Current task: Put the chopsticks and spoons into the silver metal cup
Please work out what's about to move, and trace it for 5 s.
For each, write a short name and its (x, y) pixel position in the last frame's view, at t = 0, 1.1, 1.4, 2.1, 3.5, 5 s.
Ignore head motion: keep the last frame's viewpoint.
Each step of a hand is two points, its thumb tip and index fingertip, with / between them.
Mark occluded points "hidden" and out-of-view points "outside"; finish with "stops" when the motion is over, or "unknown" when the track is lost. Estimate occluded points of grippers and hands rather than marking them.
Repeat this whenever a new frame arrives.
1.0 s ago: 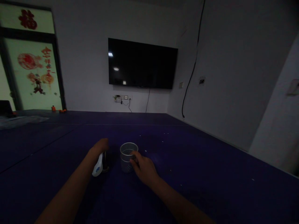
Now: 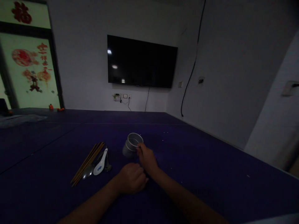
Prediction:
silver metal cup: (133, 145) (114, 141) stops
left hand: (147, 179)/(142, 182) (146, 177)/(143, 178) (139, 166)/(134, 171) (134, 165)/(132, 172) (99, 154)/(88, 157) (90, 157)/(89, 158)
right hand: (137, 148)/(135, 148) (125, 141)/(125, 139) (141, 155)/(144, 164) (135, 163)/(138, 170) (137, 162)/(142, 170) (135, 165)/(139, 170)

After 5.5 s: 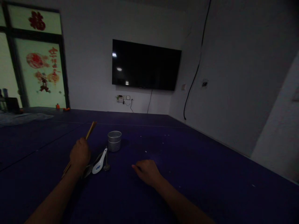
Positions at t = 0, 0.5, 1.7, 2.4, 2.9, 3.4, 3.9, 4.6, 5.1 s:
bundle of wooden chopsticks: (81, 149) (130, 148) (135, 151) (132, 163) (131, 165) (130, 165) stops
left hand: (85, 145)/(85, 142) (133, 149)/(133, 142) (137, 158)/(137, 154) (137, 157)/(134, 164) (136, 160)/(133, 163) (132, 160)/(131, 164) (130, 161)/(129, 160) (130, 162)/(129, 164) (131, 162)/(129, 164)

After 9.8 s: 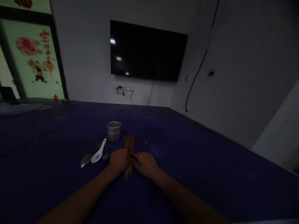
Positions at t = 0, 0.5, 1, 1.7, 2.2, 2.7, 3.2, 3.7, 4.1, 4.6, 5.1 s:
left hand: (130, 153)/(127, 155) (130, 153)/(127, 154) (130, 153)/(127, 154) (130, 153)/(127, 154) (130, 153)/(127, 154) (130, 153)/(128, 154) (130, 153)/(127, 154) (130, 153)/(127, 154) (130, 153)/(127, 154) (128, 150)/(126, 152) (105, 141)/(101, 142)
right hand: (132, 160)/(131, 154) (132, 160)/(131, 155) (132, 160)/(131, 157) (132, 160)/(131, 155) (132, 160)/(131, 155) (132, 160)/(130, 155) (132, 160)/(131, 156) (132, 161)/(131, 156) (132, 160)/(132, 158) stops

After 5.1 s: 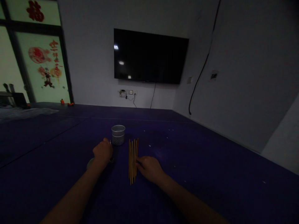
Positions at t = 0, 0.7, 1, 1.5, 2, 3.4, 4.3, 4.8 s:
silver metal cup: (118, 135) (118, 135) (118, 135) (118, 135) (119, 132) (151, 142) (156, 143) (156, 145)
white ceramic soup spoon: (105, 154) (107, 152) (113, 147) (124, 141) (123, 140) (144, 161) (141, 158) hidden
left hand: (110, 144)/(106, 146) (109, 142)/(106, 144) (115, 139)/(116, 136) (119, 144)/(126, 136) (118, 144)/(124, 135) (139, 158)/(148, 150) (140, 159)/(143, 157) (140, 163)/(141, 162)
right hand: (137, 164)/(136, 163) (137, 164)/(136, 164) (137, 164)/(136, 164) (137, 164)/(137, 164) (137, 164)/(136, 163) (147, 150)/(154, 139) (153, 145)/(165, 134) (139, 164)/(138, 167)

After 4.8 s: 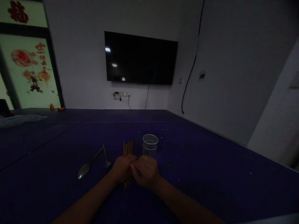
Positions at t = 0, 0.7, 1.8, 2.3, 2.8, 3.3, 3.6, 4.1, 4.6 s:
right hand: (132, 167)/(131, 170) (131, 165)/(132, 171) (128, 168)/(131, 171) (126, 172)/(129, 172) stops

